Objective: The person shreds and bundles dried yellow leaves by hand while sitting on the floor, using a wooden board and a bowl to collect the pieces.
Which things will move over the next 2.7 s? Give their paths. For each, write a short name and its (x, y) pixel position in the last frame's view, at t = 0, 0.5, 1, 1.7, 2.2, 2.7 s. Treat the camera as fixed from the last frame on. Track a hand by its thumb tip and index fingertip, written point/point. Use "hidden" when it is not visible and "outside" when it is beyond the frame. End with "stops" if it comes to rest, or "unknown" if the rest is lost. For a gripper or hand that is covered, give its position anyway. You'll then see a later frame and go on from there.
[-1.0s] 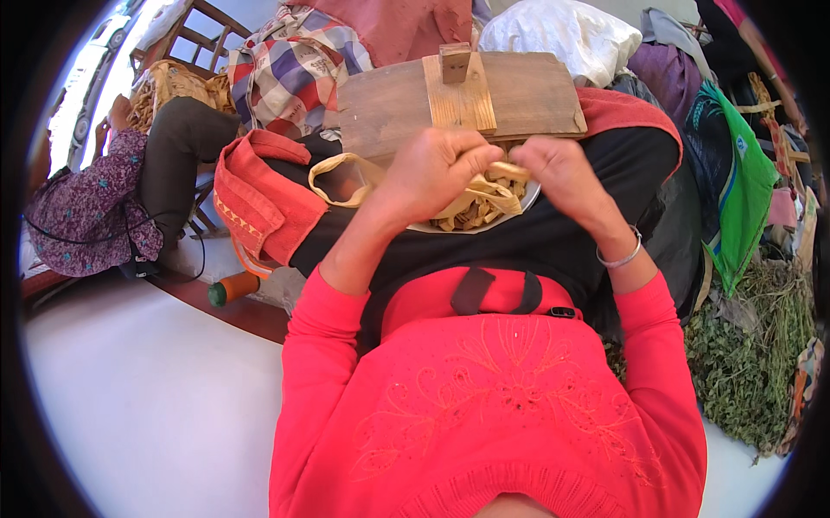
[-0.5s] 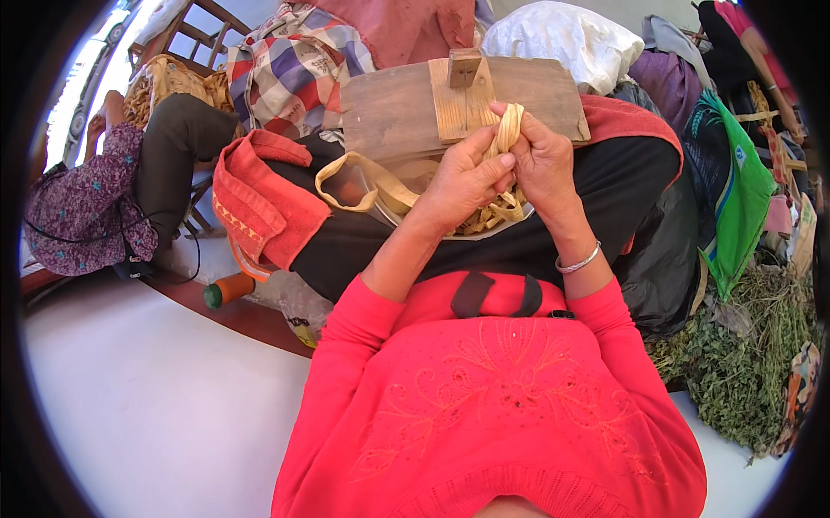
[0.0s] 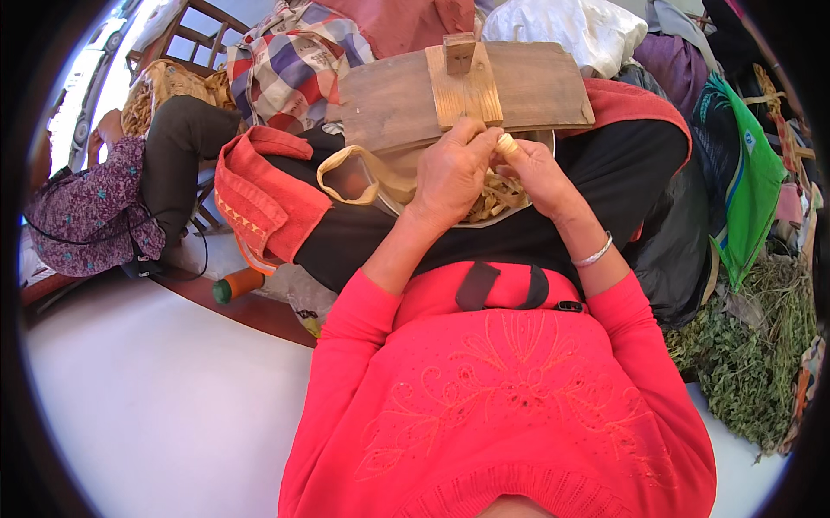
knotted strip of dried yellow leaf: (506, 145) (503, 131) (484, 140) (502, 127) (471, 100) (460, 116)
left hand: (486, 151)/(498, 134) (500, 128)/(498, 122) (465, 153)/(467, 142) (477, 135)/(476, 137) (449, 100)/(453, 101) (445, 112)/(443, 116)
right hand: (497, 136)/(490, 157) (508, 138)/(502, 134) (522, 109)/(523, 87) (526, 114)/(519, 117) (496, 92)/(495, 97) (491, 113)/(492, 96)

